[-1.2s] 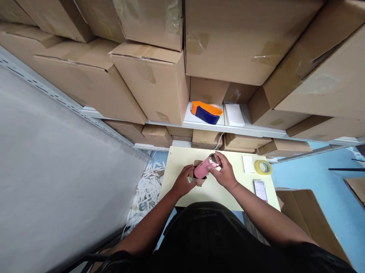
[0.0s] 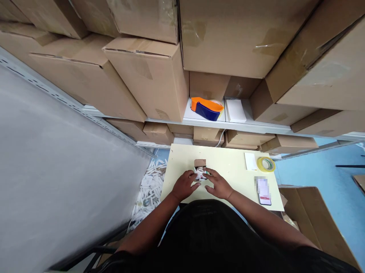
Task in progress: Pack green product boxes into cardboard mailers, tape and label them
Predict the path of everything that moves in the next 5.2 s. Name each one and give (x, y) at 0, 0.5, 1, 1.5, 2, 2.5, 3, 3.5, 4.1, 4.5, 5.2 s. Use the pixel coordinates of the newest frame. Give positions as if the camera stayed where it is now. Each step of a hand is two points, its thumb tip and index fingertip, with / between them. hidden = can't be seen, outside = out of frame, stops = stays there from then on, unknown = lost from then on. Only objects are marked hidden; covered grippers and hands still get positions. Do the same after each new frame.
green product box: (200, 173) (199, 174) (199, 174) (199, 175) (182, 158) (180, 153) stops
left hand: (200, 184)/(200, 177) (197, 175)/(197, 166) (195, 176)/(194, 170) (200, 185)/(194, 171) (182, 166)/(180, 155) (178, 162)/(175, 151) (174, 175)/(174, 171) (191, 189)/(189, 187) (184, 241)/(181, 234) outside outside
right hand: (207, 186)/(202, 176) (203, 176)/(204, 168) (205, 179)/(205, 168) (204, 185)/(203, 172) (184, 168)/(185, 157) (181, 163)/(187, 153) (201, 186)/(202, 183) (221, 188)/(220, 188) (210, 196)/(209, 195) (199, 223)/(198, 220) (145, 270)/(149, 249)

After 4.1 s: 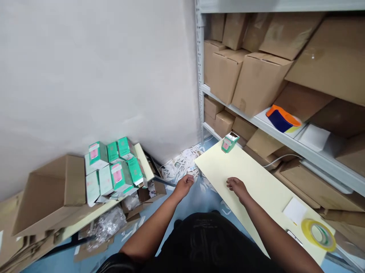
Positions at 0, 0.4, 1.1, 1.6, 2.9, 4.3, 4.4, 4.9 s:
orange and blue tape dispenser: (283, 120) (283, 120) (283, 120) (279, 120) (254, 199) hidden hidden hidden
left hand: (194, 181)/(194, 178) (174, 189)/(175, 186) (124, 202)/(129, 198) (185, 172)/(186, 172) (207, 166)/(207, 166) (100, 219)/(106, 213) (82, 226)/(90, 220) (5, 265)/(16, 260)
right hand: (228, 180)/(227, 181) (208, 185)/(208, 185) (177, 163)/(181, 160) (276, 125)/(285, 122) (252, 200)/(254, 201) (135, 189)/(141, 186) (121, 194)/(128, 190) (63, 204)/(71, 201)

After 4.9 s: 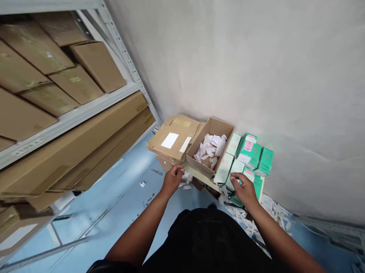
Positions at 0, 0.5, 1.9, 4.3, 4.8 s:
cardboard mailer with white label: (174, 137) (168, 135) outside hidden outside
left hand: (184, 169)/(183, 168) (167, 148)/(165, 152) (281, 253)/(279, 233) outside outside
right hand: (232, 177)/(230, 176) (198, 162)/(198, 162) outside unknown

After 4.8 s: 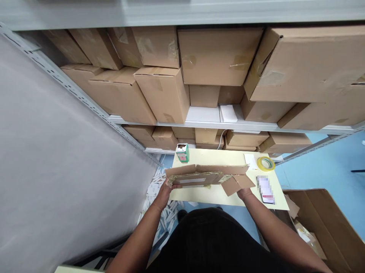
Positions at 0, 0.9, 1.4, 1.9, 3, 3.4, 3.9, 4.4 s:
left hand: (170, 180)/(176, 174) (184, 175)/(181, 170) (192, 189)/(189, 173) (194, 192)/(192, 176) (198, 181)/(196, 182) (199, 177)/(194, 163) (195, 172)/(195, 168) (192, 171)/(193, 167)
right hand: (237, 175)/(236, 175) (232, 181)/(226, 182) (231, 177)/(225, 173) (220, 181)/(219, 176) (225, 170)/(223, 167) (222, 184)/(226, 171) (222, 180)/(225, 173) (221, 179)/(222, 178)

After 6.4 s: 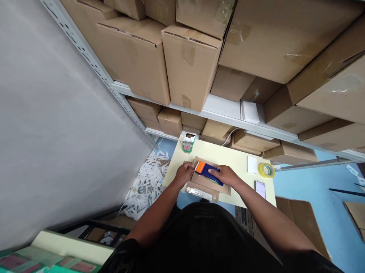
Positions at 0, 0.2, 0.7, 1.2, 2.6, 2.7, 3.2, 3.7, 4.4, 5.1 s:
orange and blue tape dispenser: (209, 172) (214, 172) (212, 172) (214, 171) (231, 178) (232, 178) (232, 178) (230, 177) (246, 182) (248, 186)
cardboard mailer with white label: (204, 183) (204, 183) (206, 182) (211, 179) (215, 178) (215, 179) (215, 178) (215, 177) (218, 178) (221, 177)
left hand: (194, 166)/(194, 169) (184, 164)/(185, 167) (190, 168)/(189, 162) (201, 182)/(201, 165) (203, 182)/(203, 164) (203, 182)/(203, 164) (203, 181)/(203, 164) (203, 181)/(203, 164) (207, 182)/(206, 165) (207, 181)/(206, 165)
right hand: (208, 171)/(215, 177) (213, 170)/(219, 178) (212, 171)/(217, 177) (213, 170)/(217, 173) (239, 191)/(235, 173) (239, 189)/(235, 171) (234, 191)/(234, 176) (239, 192)/(236, 178) (250, 192)/(251, 185) (251, 196)/(252, 188)

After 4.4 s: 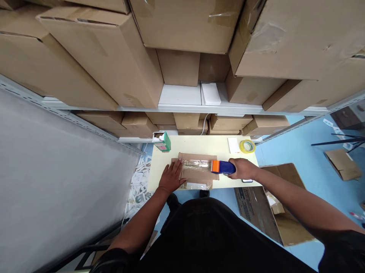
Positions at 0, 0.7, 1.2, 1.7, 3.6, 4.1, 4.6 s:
orange and blue tape dispenser: (224, 167) (230, 168) (233, 175) (223, 167) stops
left hand: (187, 178)/(184, 161) (188, 177)/(184, 161) (185, 176)/(183, 161) (182, 170)/(176, 158) (174, 161)/(178, 164) (170, 172)/(168, 168) (174, 180)/(174, 173)
right hand: (229, 176)/(230, 168) (234, 177)/(235, 169) (228, 173)/(234, 177) (223, 166)/(227, 166) (216, 159)/(210, 165) unknown

